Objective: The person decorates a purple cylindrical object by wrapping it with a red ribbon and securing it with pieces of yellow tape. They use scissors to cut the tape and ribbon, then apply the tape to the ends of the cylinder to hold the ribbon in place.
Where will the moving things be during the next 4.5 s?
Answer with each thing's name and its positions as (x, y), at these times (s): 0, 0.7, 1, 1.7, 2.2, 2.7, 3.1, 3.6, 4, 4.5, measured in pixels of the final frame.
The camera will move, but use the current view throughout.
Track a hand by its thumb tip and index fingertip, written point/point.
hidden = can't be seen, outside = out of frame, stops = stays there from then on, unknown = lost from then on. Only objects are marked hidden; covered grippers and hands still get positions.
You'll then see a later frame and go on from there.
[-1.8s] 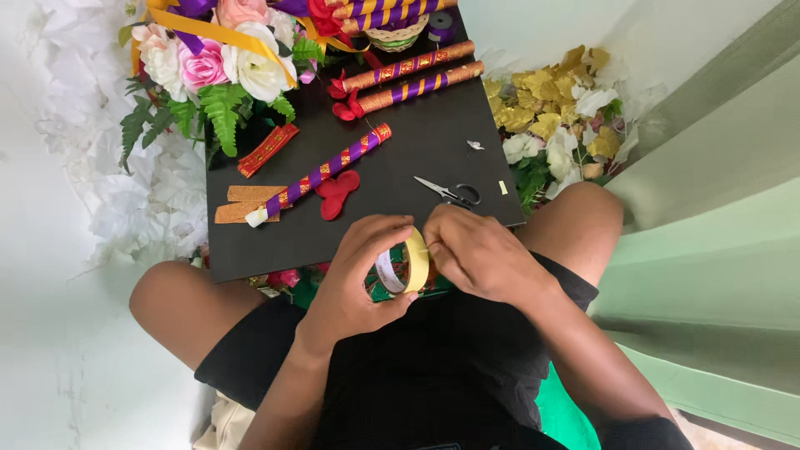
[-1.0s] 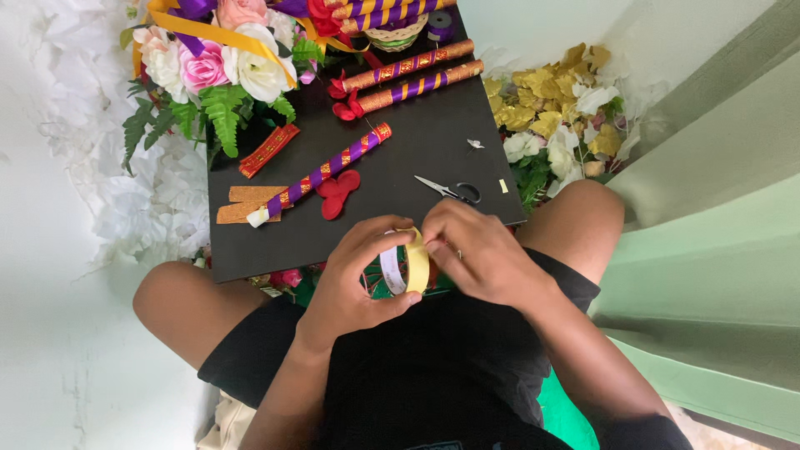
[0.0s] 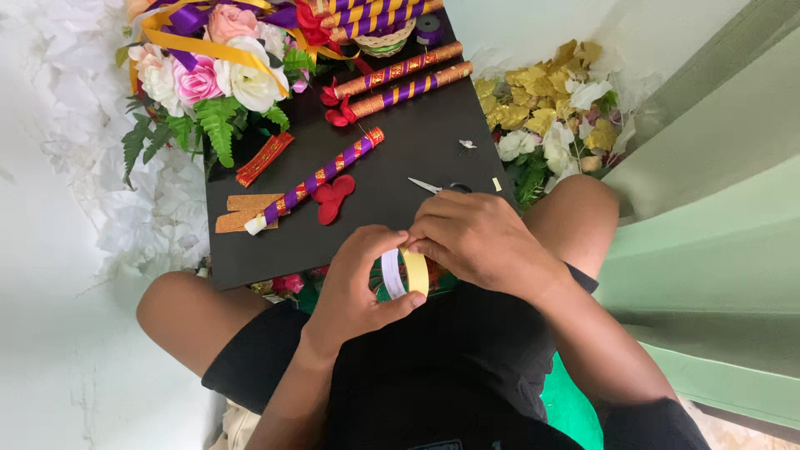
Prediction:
yellow tape roll: (405, 271) (407, 274) (408, 275) (409, 276) (408, 279) (414, 285) (415, 293) (406, 271) (432, 203) (461, 178)
black-handled scissors: (441, 190) (441, 190) (441, 190) (438, 199) (473, 217) (461, 267) (459, 267) (454, 241) (445, 218) (432, 230)
small yellow tape piece: hidden hidden hidden hidden hidden hidden hidden hidden (355, 234) (389, 248)
left hand: (423, 297)/(406, 232) (419, 293)/(411, 254) (422, 293)/(422, 257) (415, 298)/(412, 240) (418, 303)/(414, 245) (428, 310)/(427, 252) (429, 319)/(429, 260) (419, 298)/(398, 226) (361, 243)/(350, 215) (395, 251)/(375, 219)
right hand: (410, 240)/(422, 242) (408, 243)/(426, 243) (407, 241)/(425, 242) (456, 207)/(444, 191) (483, 238)/(462, 219) (469, 308)/(444, 256) (462, 301)/(438, 254) (418, 284)/(427, 238) (435, 232)/(447, 193) (407, 260)/(410, 226)

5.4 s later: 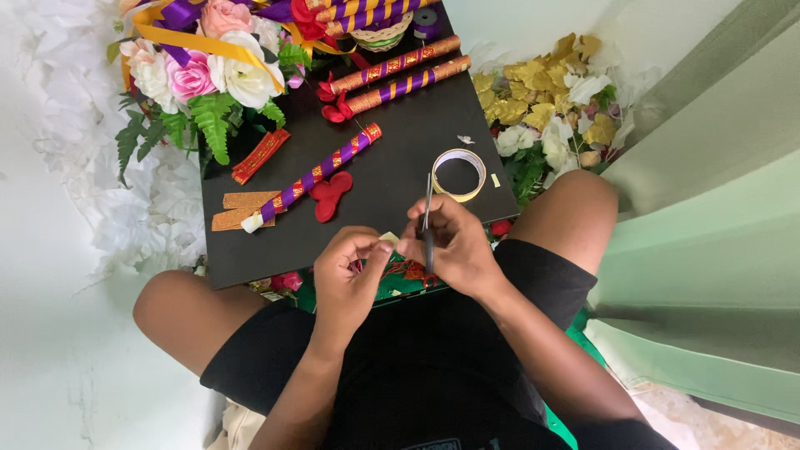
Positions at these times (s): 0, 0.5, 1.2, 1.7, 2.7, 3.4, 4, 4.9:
black-handled scissors: (428, 225) (415, 271) (411, 268) (416, 270) (412, 273) (451, 169) stops
small yellow tape piece: (389, 238) (387, 236) (387, 236) (364, 212) (377, 222) (355, 204) (360, 210) (365, 234)
small yellow tape piece: hidden hidden hidden (389, 251) (385, 261) (379, 227) (382, 225) hidden
left hand: (393, 243)/(389, 248) (386, 241)/(385, 248) (389, 240)/(386, 248) (377, 248)/(365, 217) (377, 262)/(377, 224) (359, 243)/(355, 208) (363, 246)/(362, 213) (366, 236)/(366, 238)
right hand: (393, 246)/(405, 216) (391, 299)/(398, 272) (383, 298)/(388, 267) (403, 299)/(406, 260) (413, 296)/(415, 269) (460, 187)/(462, 168) (393, 224)/(387, 222) (388, 223)/(385, 221)

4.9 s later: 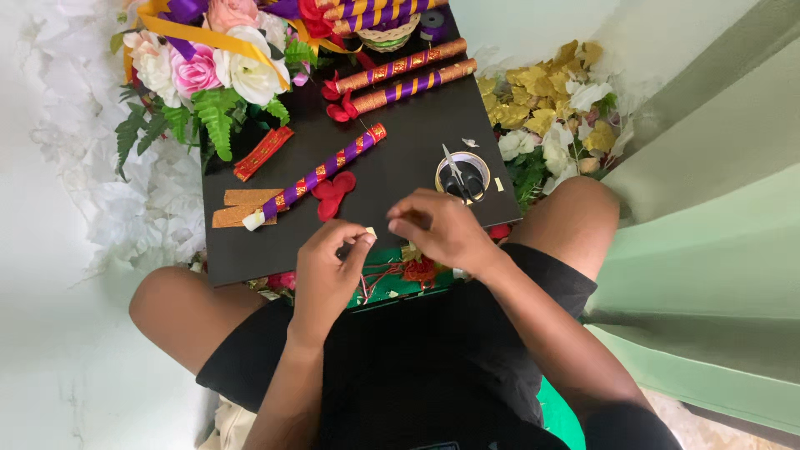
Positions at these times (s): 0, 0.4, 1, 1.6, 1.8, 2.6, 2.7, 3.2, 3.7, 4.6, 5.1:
red ribbon strip with gold print: (264, 153) (264, 153) (264, 153) (277, 145) (328, 194) (396, 284) (398, 285) (401, 291) (395, 259) (453, 256) (460, 265)
small yellow tape piece: (370, 233) (381, 237) (410, 273) (421, 270) (428, 271) (408, 258) (405, 257) (402, 258) (393, 248) (442, 240) (447, 251)
left hand: (371, 235)/(370, 237) (378, 236)/(375, 234) (266, 157)/(259, 146) (261, 137)/(263, 135) (321, 186)/(323, 179) (403, 267)/(410, 258) (408, 268)/(410, 261) (409, 271)/(418, 263) (394, 253)/(403, 257) (277, 231)/(239, 202) (269, 196)/(255, 178)
right hand: (393, 223)/(390, 220) (390, 234)/(391, 233) (413, 268)/(413, 266) (427, 267)/(426, 267) (433, 263)/(432, 263) (416, 252)/(415, 255) (413, 253)/(414, 256) (411, 251)/(412, 247) (426, 230)/(421, 230) (447, 254)/(450, 246) (452, 261)/(457, 252)

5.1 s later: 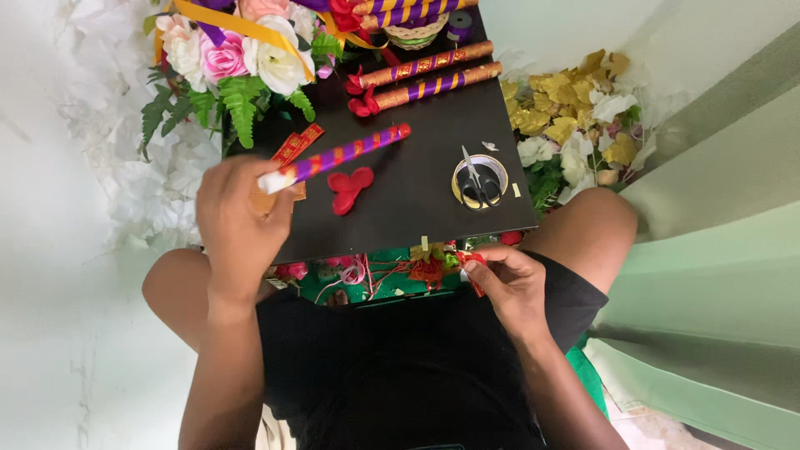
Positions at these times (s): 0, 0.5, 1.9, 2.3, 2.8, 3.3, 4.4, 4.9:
purple tube with red spiral ribbon: (334, 157) (348, 234) (386, 318) (392, 309) (396, 302) (398, 307) (388, 299) (350, 287)
red ribbon strip with gold print: (472, 270) (475, 274) (398, 188) stops
small yellow tape piece: (460, 255) (465, 259) (383, 172) stops
left hand: (289, 188)/(277, 169) (330, 186)/(316, 164) (416, 248)/(439, 242) (424, 247)/(438, 226) (418, 263)/(426, 226) (418, 260)/(426, 229) (408, 252)/(420, 219) (338, 245)/(346, 225)
right hand: (465, 265)/(470, 257) (471, 266)/(473, 264) (407, 243)/(411, 244) (418, 232)/(410, 229) (430, 242)/(405, 209) (427, 243)/(413, 206) (414, 223)/(387, 189) (412, 165)/(407, 153)

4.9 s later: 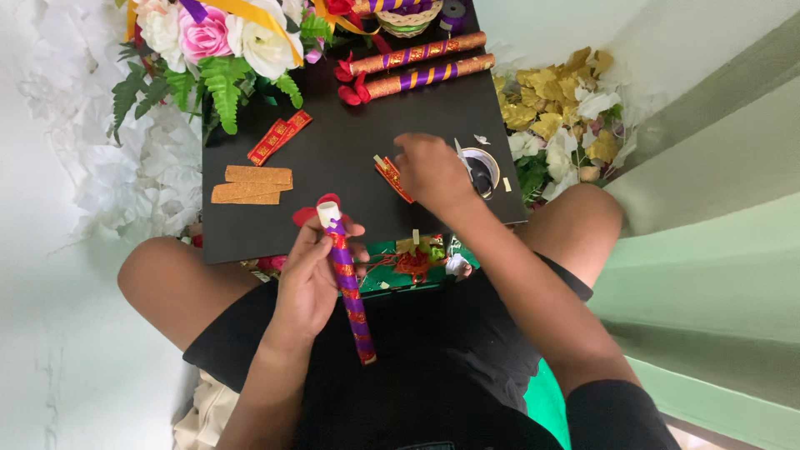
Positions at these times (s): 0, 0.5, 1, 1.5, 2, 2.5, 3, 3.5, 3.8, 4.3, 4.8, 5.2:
purple tube with red spiral ribbon: (348, 283) (356, 264) (388, 288) (392, 295) (391, 299) (391, 299) (392, 301) (389, 302) (389, 303) (388, 293) stops
red ribbon strip with gold print: (395, 179) (380, 164) (405, 210) (410, 229) (385, 231) (377, 234) (379, 237) (376, 240) (376, 239) (381, 226) (382, 222) (389, 226)
small yellow tape piece: (380, 161) (369, 151) (388, 209) (390, 222) (369, 229) hidden hidden hidden hidden hidden hidden hidden
left hand: (329, 238)/(337, 218) (337, 217)/(343, 191) (381, 230)/(375, 180) (393, 241)/(382, 190) (389, 235)/(388, 193) (369, 223)/(378, 217) (373, 219)/(377, 220) (381, 217)/(384, 219) (372, 215)/(379, 221) (405, 236)/(381, 202) (395, 234)/(389, 208) (389, 238)/(384, 200)
right hand: (402, 157)/(398, 145) (386, 162)/(392, 160) (425, 199)/(416, 188) (408, 216)/(411, 201) (395, 213)/(400, 197) (393, 217)/(396, 206) (395, 226)/(398, 214) (386, 226)/(389, 217) (388, 222)/(387, 213) (380, 208)/(383, 192) (389, 210)/(389, 192) (398, 208)/(396, 187)

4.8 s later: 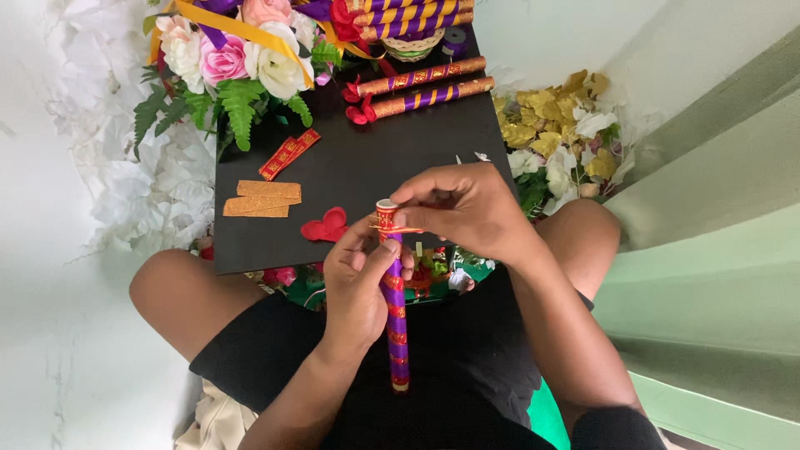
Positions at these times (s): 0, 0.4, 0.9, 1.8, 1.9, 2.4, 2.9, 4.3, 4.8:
purple tube with red spiral ribbon: (394, 295) (397, 297) (397, 299) (400, 296) (400, 297) (400, 298) (399, 297) (360, 272) (337, 274)
red ribbon strip with gold print: (389, 221) (392, 224) (392, 226) (398, 228) (398, 226) (393, 231) (390, 232) (341, 212) (307, 207)
left hand: (398, 243)/(393, 219) (393, 246)/(388, 211) (393, 249)/(391, 216) (390, 243)/(399, 221) (390, 243)/(398, 220) (393, 244)/(409, 231) (387, 243)/(399, 222) (341, 218)/(361, 206) (309, 215)/(330, 204)
right hand: (393, 220)/(393, 202) (402, 218)/(400, 198) (401, 213)/(397, 200) (408, 227)/(407, 206) (407, 224)/(406, 203) (402, 225)/(401, 209) (397, 229)/(397, 211) (415, 205)/(402, 189) (425, 255)/(423, 248)

